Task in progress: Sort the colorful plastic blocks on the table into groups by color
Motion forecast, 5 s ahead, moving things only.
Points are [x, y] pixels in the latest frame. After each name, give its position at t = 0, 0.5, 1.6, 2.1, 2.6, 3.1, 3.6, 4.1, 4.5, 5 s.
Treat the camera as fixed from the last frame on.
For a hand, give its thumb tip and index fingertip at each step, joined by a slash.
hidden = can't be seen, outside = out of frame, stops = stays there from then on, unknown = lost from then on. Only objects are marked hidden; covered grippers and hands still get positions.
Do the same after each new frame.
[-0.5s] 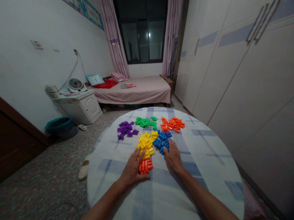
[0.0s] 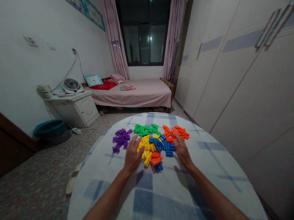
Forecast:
yellow plastic blocks: [146, 149] [146, 145] [146, 145] [145, 155] [141, 164] [140, 167] [143, 166] [141, 170] [141, 172] [141, 168]
blue plastic blocks: [162, 145] [160, 141] [160, 141] [163, 155] [164, 161] [164, 163] [162, 164] [164, 163] [164, 167] [170, 165]
purple plastic blocks: [121, 139] [124, 140] [138, 150] [138, 148] [138, 149] [137, 151] [134, 146] [137, 145] [141, 142] [141, 144]
green plastic blocks: [147, 130] [147, 130] [147, 130] [147, 130] [148, 130] [148, 135] [152, 145] [151, 150] [155, 154] [155, 164]
large bunch of orange plastic blocks: [175, 134] [174, 135] [168, 143] [163, 145] [162, 148] [164, 149] [166, 148] [165, 144] [162, 143] [163, 145]
left hand: [141, 147]/[140, 138] [120, 137]/[121, 133] [122, 129]/[124, 128] [142, 126]/[147, 126] [138, 123]/[139, 123] [149, 123]/[150, 130] [147, 142]/[150, 140] [142, 151]/[137, 141] [153, 154]/[154, 140] [132, 167]/[129, 154]
right hand: [174, 141]/[172, 135] [182, 131]/[180, 129] [175, 126]/[172, 124] [161, 129]/[156, 131] [159, 122]/[158, 121] [149, 124]/[148, 131] [160, 145]/[156, 144] [168, 151]/[167, 145] [159, 148]/[156, 140] [177, 168]/[181, 157]

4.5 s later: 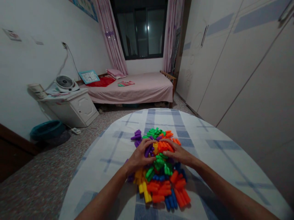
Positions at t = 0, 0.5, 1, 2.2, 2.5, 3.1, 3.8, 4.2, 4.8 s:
yellow plastic blocks: [142, 181] [143, 176] [145, 182] [148, 178] [148, 180] [148, 181] [147, 180] [147, 163] [141, 166]
blue plastic blocks: [170, 174] [177, 171] [164, 172] [161, 164] [162, 152] [164, 159] [168, 176] [165, 159] [166, 149]
purple plastic blocks: [142, 144] [142, 147] [142, 141] [136, 137] [138, 149] [145, 155] [141, 155] [140, 148] [137, 146]
green plastic blocks: [158, 159] [159, 171] [158, 158] [153, 135] [154, 135] [151, 137] [156, 155] [151, 147] [147, 143]
large bunch of orange plastic blocks: [167, 145] [167, 147] [167, 147] [169, 140] [172, 141] [171, 143] [171, 143] [170, 141] [167, 140]
small bunch of orange plastic blocks: [159, 190] [159, 190] [159, 190] [152, 157] [153, 162] [153, 162] [163, 182] [159, 167] [163, 165]
left hand: [156, 159]/[157, 142] [132, 177]/[128, 159] [156, 167]/[150, 146] [150, 148]/[145, 132] [136, 133]/[131, 130] [150, 123]/[154, 129] [150, 194]/[138, 162] [152, 167]/[142, 148] [145, 191]/[137, 165]
right hand: [163, 152]/[159, 141] [188, 177]/[190, 161] [163, 156]/[162, 146] [156, 148]/[155, 139] [166, 124]/[166, 123] [151, 122]/[150, 130] [173, 203]/[174, 165] [158, 182]/[159, 154] [174, 142]/[173, 135]

